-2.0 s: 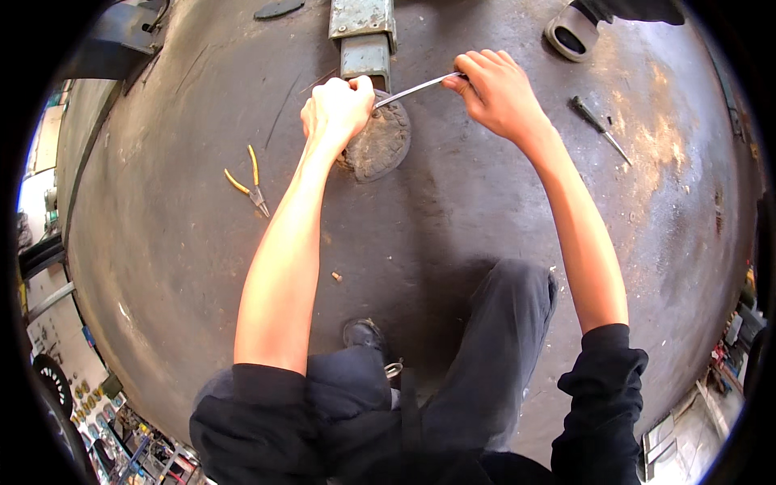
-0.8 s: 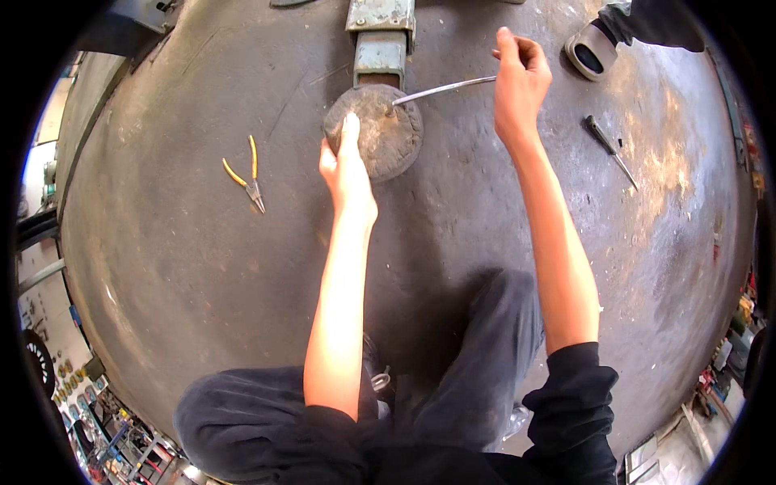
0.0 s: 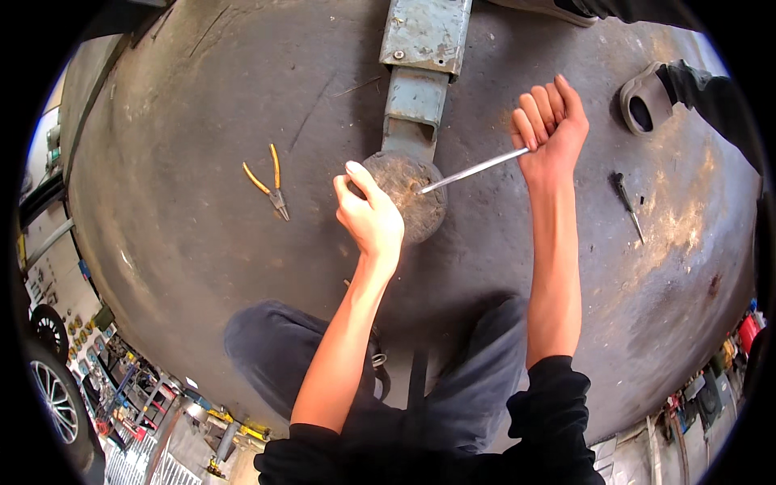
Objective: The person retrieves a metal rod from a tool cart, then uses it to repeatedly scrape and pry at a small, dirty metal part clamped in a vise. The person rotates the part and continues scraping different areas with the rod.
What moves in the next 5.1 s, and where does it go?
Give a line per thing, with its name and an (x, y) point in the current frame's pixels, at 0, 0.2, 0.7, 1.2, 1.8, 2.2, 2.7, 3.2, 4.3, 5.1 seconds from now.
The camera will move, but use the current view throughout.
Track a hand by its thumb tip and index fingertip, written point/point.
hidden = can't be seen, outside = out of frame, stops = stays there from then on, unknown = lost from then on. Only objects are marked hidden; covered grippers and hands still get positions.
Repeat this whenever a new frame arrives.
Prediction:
long silver metal rod (hex key): (478, 167) (478, 167) (497, 188) (500, 172) (509, 160) (475, 162) (470, 145) (455, 136) (483, 145) (452, 140)
round dirty lift pad: (404, 198) (403, 196) (406, 186) (403, 179) (398, 178) (394, 188) (381, 180) (393, 183) (404, 182) (399, 187)
left hand: (354, 158)/(365, 178) (352, 156)/(363, 176) (376, 136)/(374, 157) (384, 131)/(367, 121) (510, 172)/(512, 162) (505, 163)/(508, 152) (483, 145)/(505, 136) (511, 141)/(510, 122) (526, 159)/(523, 132) (472, 141)/(500, 108)
right hand: (563, 82)/(567, 128) (561, 79)/(563, 121) (528, 168)/(494, 178) (491, 193)/(479, 181) (437, 167)/(440, 161) (433, 167)/(432, 173) (423, 160)/(422, 164) (438, 200)/(429, 195) (462, 208)/(442, 205) (451, 203)/(437, 199)

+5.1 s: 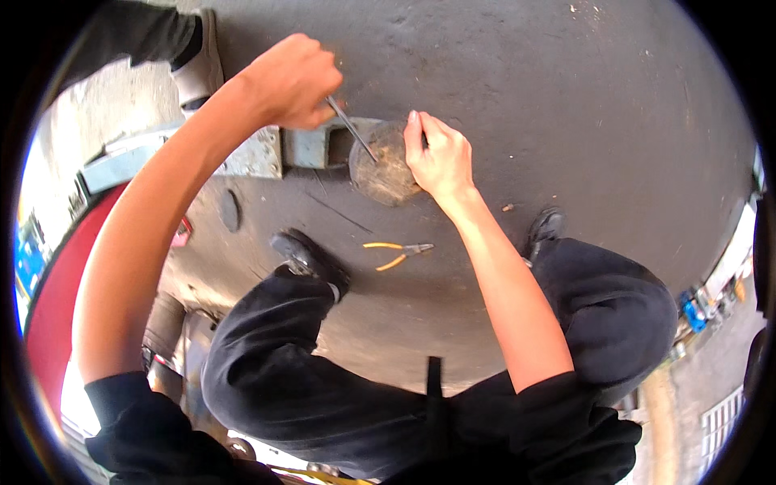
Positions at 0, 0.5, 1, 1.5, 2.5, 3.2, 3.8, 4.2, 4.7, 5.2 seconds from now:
long silver metal rod (hex key): (343, 118) (345, 115) (357, 63) (371, 82) (370, 95) (374, 96) (371, 104) (361, 107) (361, 113) (369, 106)
round dirty lift pad: (388, 165) (390, 161) (391, 138) (402, 145) (405, 134) (409, 142) (410, 152) (406, 146) stops
left hand: (333, 109)/(295, 91) (343, 137)/(301, 93) (354, 102)/(317, 58) (357, 105)/(323, 62) (359, 129)/(315, 81) (359, 123)/(328, 73) (357, 134)/(323, 83) (355, 135)/(307, 99) (356, 138)/(304, 104) (356, 135)/(314, 91)
right hand: (407, 116)/(408, 124) (409, 119)/(412, 130) (390, 140)/(419, 122) (398, 151)/(427, 125) (410, 160)/(430, 130) (411, 167)/(430, 135) (411, 174)/(426, 136) (409, 172)/(426, 139) (414, 177)/(428, 141) (408, 170)/(429, 142)

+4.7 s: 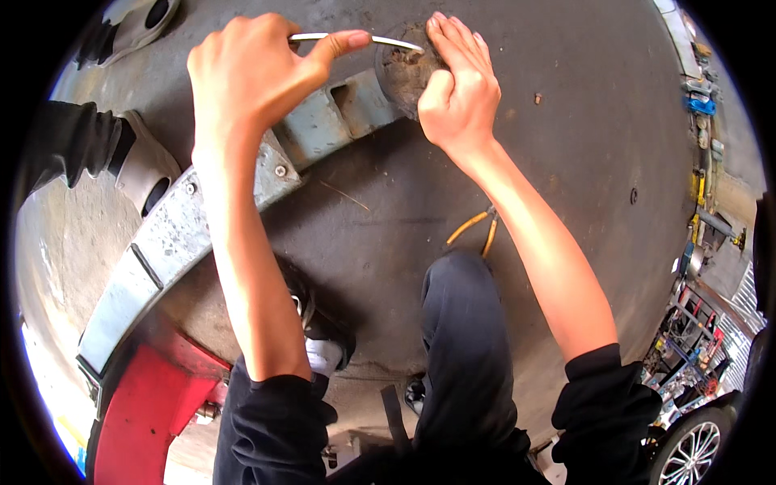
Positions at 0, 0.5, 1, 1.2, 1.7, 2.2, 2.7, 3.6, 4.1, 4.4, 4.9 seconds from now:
long silver metal rod (hex key): (349, 36) (351, 30) (339, 28) (334, 25) (339, 28) (332, 31) hidden hidden (262, 52) (270, 48) (285, 43)
round dirty lift pad: (418, 72) (418, 69) (425, 61) (425, 71) (425, 71) (425, 71) (404, 85) (417, 86) (402, 81) (418, 77) (416, 81)
left hand: (366, 37)/(278, 59) (362, 41)/(283, 45) (299, 52)/(287, 24) (261, 64)/(278, 18) (271, 204)/(214, 138) (234, 189)/(199, 130) (465, 60)/(424, 51) (477, 53)/(435, 44) (467, 56)/(428, 44) (480, 52)/(434, 41) (474, 62)/(436, 53)
right hand: (453, 68)/(436, 24) (440, 71)/(437, 29) (405, 56)/(415, 13) (304, 67)/(321, 16) (214, 31)/(249, 30) (219, 19)/(231, 34) (182, 36)/(194, 32) (205, 36)/(181, 35) (186, 55)/(192, 57) (176, 72)/(184, 69) (190, 64)/(206, 51)

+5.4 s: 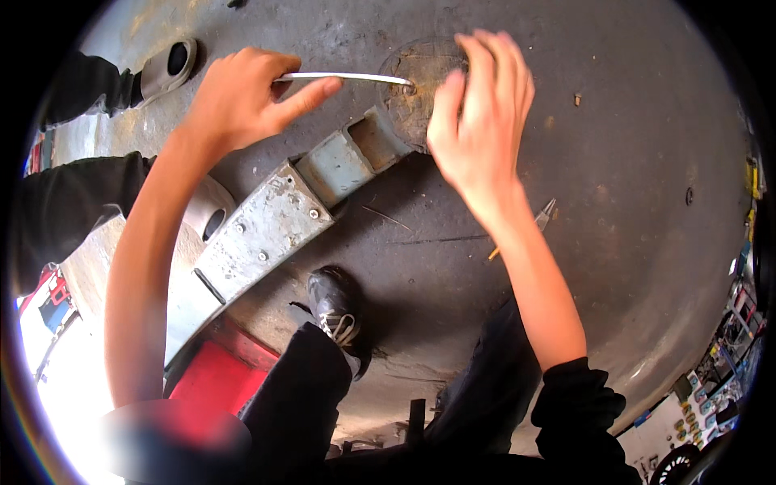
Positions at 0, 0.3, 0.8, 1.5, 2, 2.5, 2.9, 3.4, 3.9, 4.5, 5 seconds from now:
long silver metal rod (hex key): (339, 75) (337, 79) (329, 75) (325, 98) (330, 76) (333, 78) (343, 85) (339, 76) (320, 96) stops
round dirty lift pad: (429, 91) (432, 98) (424, 90) (416, 102) (414, 101) (415, 103) (412, 113) (418, 119) (533, 138) (580, 222) (580, 222)
left hand: (327, 85)/(281, 85) (325, 90)/(274, 90) (337, 79)/(278, 90) (340, 87)/(270, 122) (340, 78)/(276, 88) (337, 77)/(284, 89) (344, 82)/(296, 92) (344, 73)/(289, 86) (299, 312)/(277, 280) outside outside
right hand: (441, 84)/(445, 68) (420, 48)/(431, 47) (444, 86)/(463, 45) (455, 105)/(469, 52) (450, 105)/(465, 51) (445, 104)/(460, 49) (451, 103)/(466, 49) (446, 100)/(467, 45) (439, 113)/(460, 63) (482, 269)/(494, 249) (475, 260)/(492, 231)

